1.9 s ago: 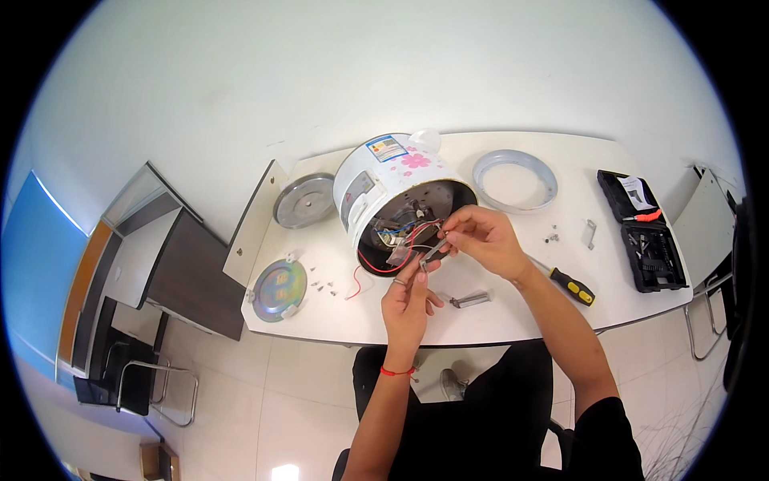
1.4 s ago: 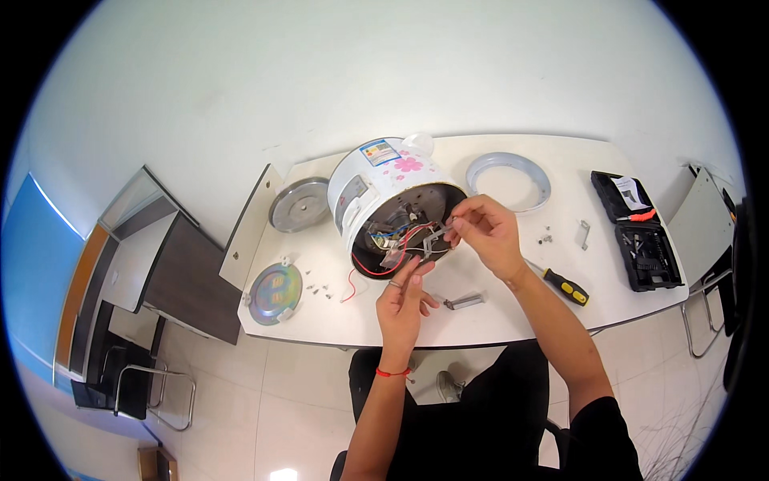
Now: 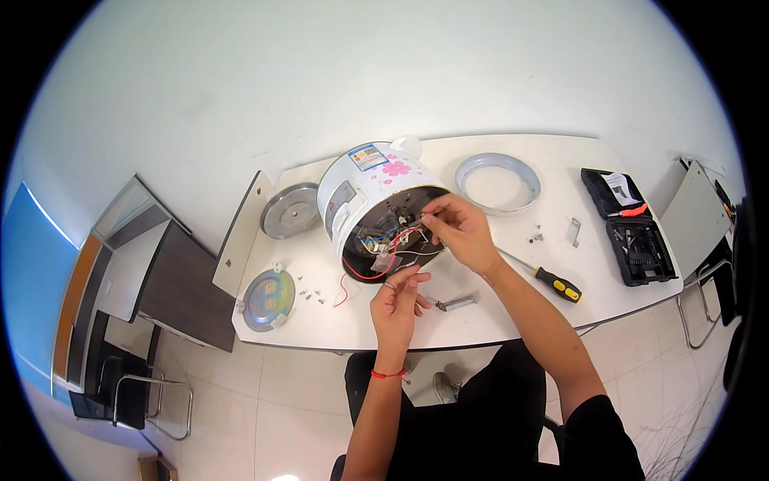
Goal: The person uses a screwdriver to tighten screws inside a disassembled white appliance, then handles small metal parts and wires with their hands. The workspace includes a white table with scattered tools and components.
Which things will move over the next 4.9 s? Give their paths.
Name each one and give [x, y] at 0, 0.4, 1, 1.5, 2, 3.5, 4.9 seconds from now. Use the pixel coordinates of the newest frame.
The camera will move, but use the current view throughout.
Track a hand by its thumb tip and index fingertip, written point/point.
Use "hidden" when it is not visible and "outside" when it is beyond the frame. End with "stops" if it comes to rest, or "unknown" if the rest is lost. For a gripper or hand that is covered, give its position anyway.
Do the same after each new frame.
bent metal bracket: [415, 227] [410, 227] [416, 224] [430, 222] [442, 240] [435, 281] [428, 271]
right hand: [424, 221]/[423, 214] [418, 225]/[417, 218] [425, 222]/[425, 213] [441, 217]/[443, 208] [445, 227]/[442, 220] [426, 278]/[403, 259] [433, 278]/[418, 264]

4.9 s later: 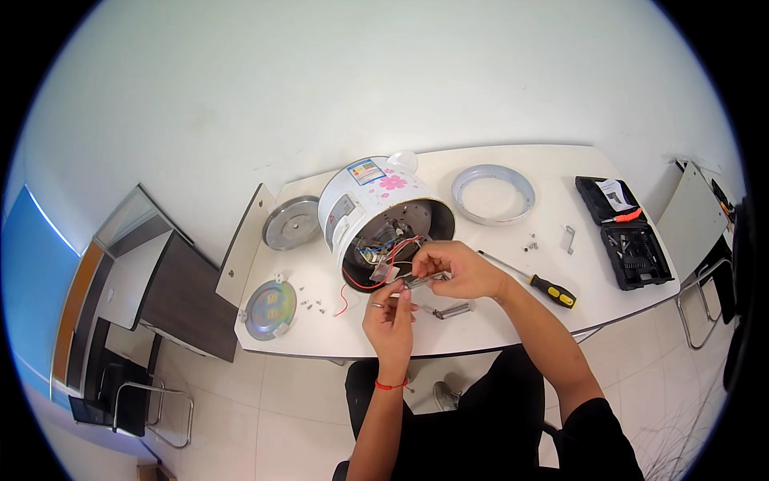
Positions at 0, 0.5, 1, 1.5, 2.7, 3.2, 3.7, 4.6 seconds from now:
bent metal bracket: [425, 280] [419, 272] [417, 245] [422, 225] [417, 228] [427, 234] [435, 240] [430, 240]
left hand: [405, 291]/[400, 284] [404, 288]/[398, 280] [403, 261]/[397, 254] [404, 253]/[403, 244] [401, 230]/[397, 223] [398, 232]/[395, 227] [401, 230]/[400, 223] [392, 224]/[385, 227]
right hand: [430, 287]/[415, 274] [427, 274]/[422, 262] [435, 240]/[431, 231] [431, 240]/[433, 225] [432, 238]/[430, 221] [430, 239]/[428, 224] stops

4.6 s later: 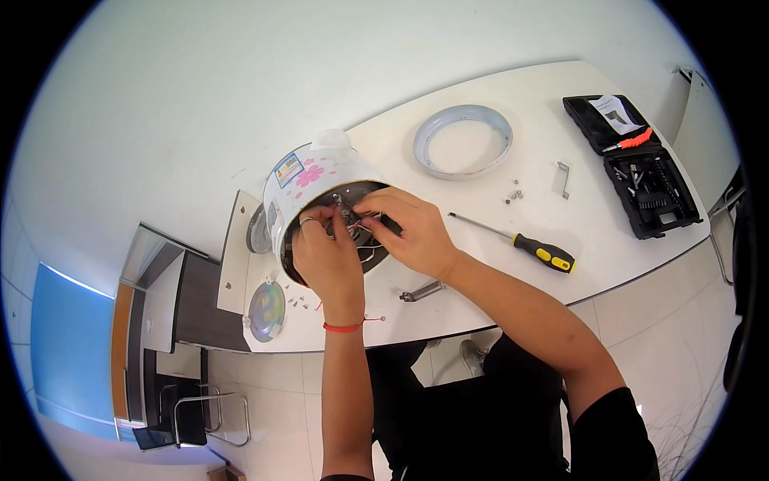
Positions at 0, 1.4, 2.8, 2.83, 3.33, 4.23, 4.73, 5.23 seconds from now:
bent metal bracket: [380, 220] [383, 224] [425, 276] [429, 281] [418, 299] [407, 296] [410, 307] [420, 307]
left hand: [336, 212]/[329, 217] [340, 212]/[333, 208] [402, 269]/[396, 248] [405, 274]/[398, 253] [405, 311]/[405, 297] [402, 298]/[401, 285] [403, 308]/[398, 295] [408, 311]/[399, 294]
right hand: [371, 224]/[362, 208] [376, 223]/[367, 215] [442, 290]/[445, 280] [444, 296]/[449, 285] [423, 316]/[413, 304] [415, 302]/[414, 292] [414, 310]/[412, 300] [410, 309]/[406, 298]

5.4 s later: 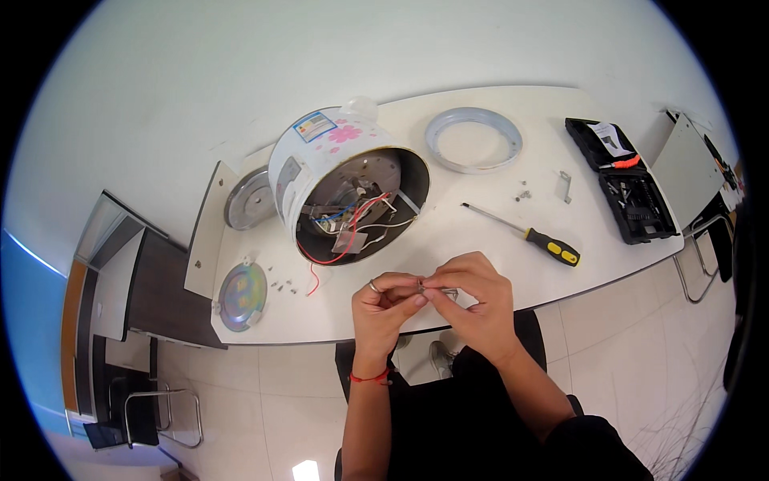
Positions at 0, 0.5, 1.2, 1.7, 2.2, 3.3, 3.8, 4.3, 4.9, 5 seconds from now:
bent metal bracket: [439, 291] [438, 288] [442, 288] [442, 288] [431, 285] [438, 288] [434, 288] [437, 290] [424, 294] [406, 305]
left hand: [422, 299]/[413, 280] [427, 296]/[418, 280] [433, 301]/[428, 289] [427, 296]/[421, 283] [423, 296]/[418, 283] [427, 301]/[420, 288] [433, 299]/[425, 288] [436, 301]/[429, 289] [417, 304]/[406, 293] [392, 306]/[379, 296]
right hand: [433, 292]/[433, 281] [437, 291]/[432, 280] [447, 289]/[445, 283] [463, 258]/[456, 252] [441, 288]/[438, 277] [438, 295]/[436, 276] [440, 289]/[438, 271] [443, 290]/[443, 272] [511, 235]/[513, 218] [543, 215]/[545, 200]

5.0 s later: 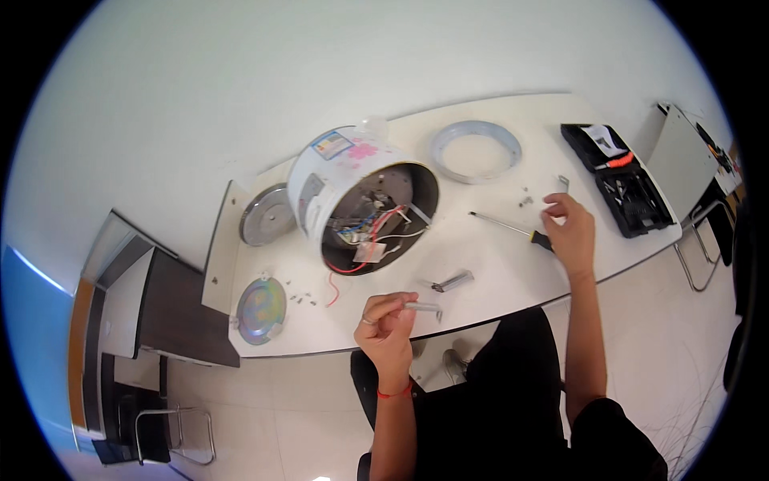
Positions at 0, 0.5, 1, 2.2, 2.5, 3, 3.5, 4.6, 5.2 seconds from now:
bent metal bracket: [424, 309] [311, 367] [292, 394] [353, 356] [444, 300] stops
left hand: [411, 311]/[399, 302] [293, 369]/[285, 362] [280, 396]/[270, 392] [336, 356]/[331, 345] [425, 291]/[425, 279] [431, 291]/[432, 280] stops
right hand: [545, 218]/[547, 204] [444, 285]/[441, 275] [325, 282]/[325, 280] [410, 348]/[412, 343] [484, 289]/[486, 286] [490, 275]/[488, 272] [487, 280]/[484, 277] stops

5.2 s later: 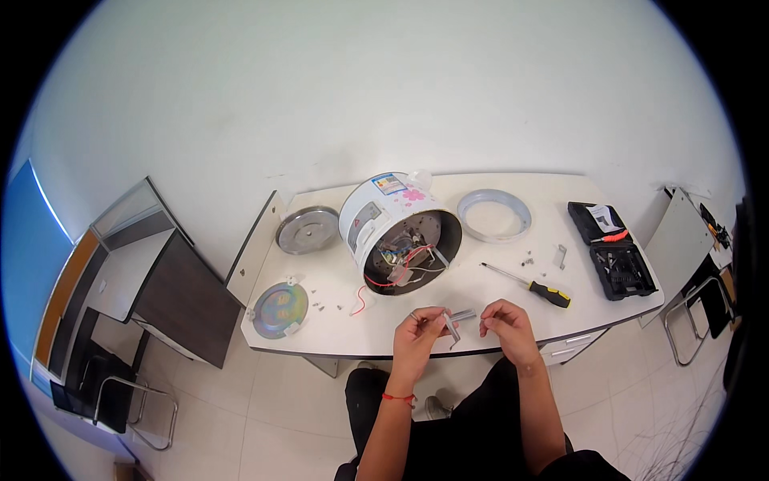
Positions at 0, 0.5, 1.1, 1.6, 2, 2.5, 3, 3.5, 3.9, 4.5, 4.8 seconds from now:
small silver screw: hidden hidden hidden [475, 314] [445, 312] stops
right hand: [485, 321]/[484, 319] [488, 321]/[487, 318] [488, 319]/[487, 318] [479, 316]/[477, 312] [451, 317]/[449, 311] stops

